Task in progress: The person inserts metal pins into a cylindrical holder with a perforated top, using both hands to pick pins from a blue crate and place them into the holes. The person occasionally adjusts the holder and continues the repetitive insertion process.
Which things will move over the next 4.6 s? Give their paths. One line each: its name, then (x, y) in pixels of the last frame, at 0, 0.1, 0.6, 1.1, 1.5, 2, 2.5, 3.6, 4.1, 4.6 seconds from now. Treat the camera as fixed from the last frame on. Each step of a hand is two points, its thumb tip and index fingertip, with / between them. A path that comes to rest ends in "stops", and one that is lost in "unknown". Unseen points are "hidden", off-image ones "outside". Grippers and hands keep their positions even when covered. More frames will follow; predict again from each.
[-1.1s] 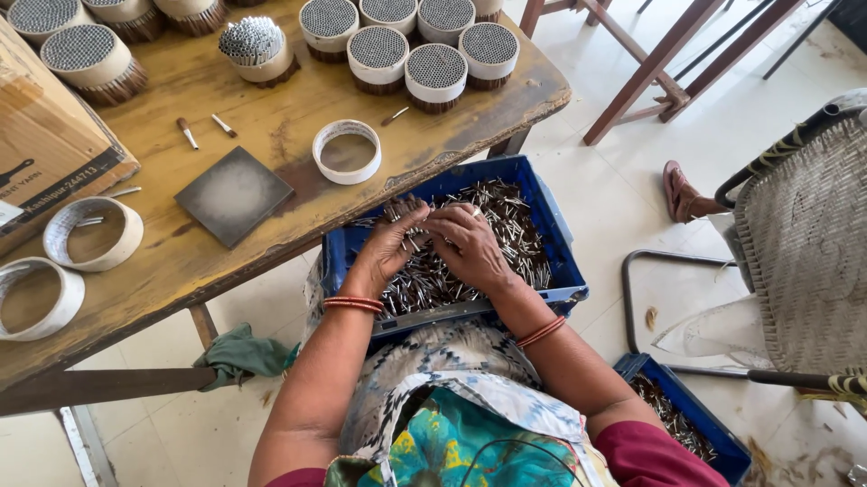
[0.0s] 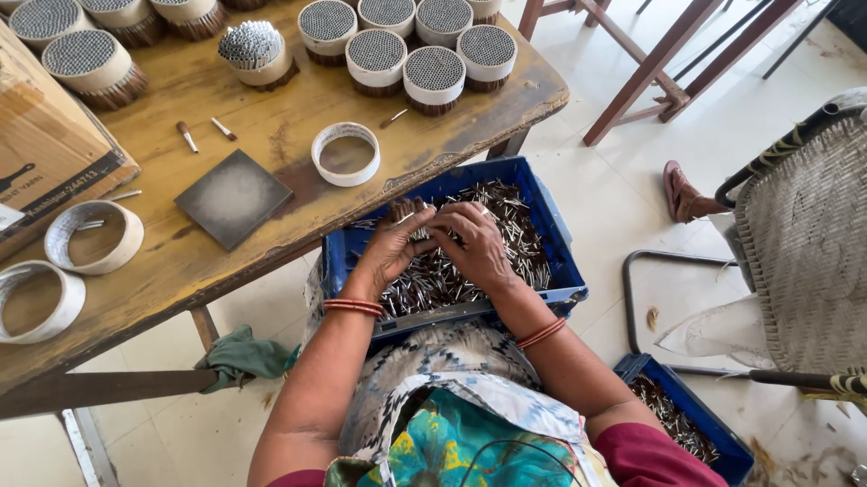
bunch of brown bristle tufts with metal ferrules: (412, 221) (413, 220) (414, 219) (416, 219) (423, 215) (417, 221) (424, 235) (423, 222) (412, 221) (415, 228)
left hand: (429, 212)/(429, 207) (434, 220)/(432, 213) (431, 224)/(430, 216) (436, 218)/(434, 209) (442, 225)/(439, 209) (427, 215)/(429, 205) (443, 246)/(446, 222) (437, 236)/(432, 200) (423, 209)/(427, 203) (444, 242)/(446, 226)
right hand: (434, 231)/(435, 220) (431, 233)/(431, 214) (424, 242)/(423, 218) (435, 228)/(434, 215) (449, 212)/(445, 197) (436, 227)/(441, 216) (420, 266)/(411, 207) (433, 230)/(429, 216) (431, 230)/(434, 211) (416, 262)/(405, 210)

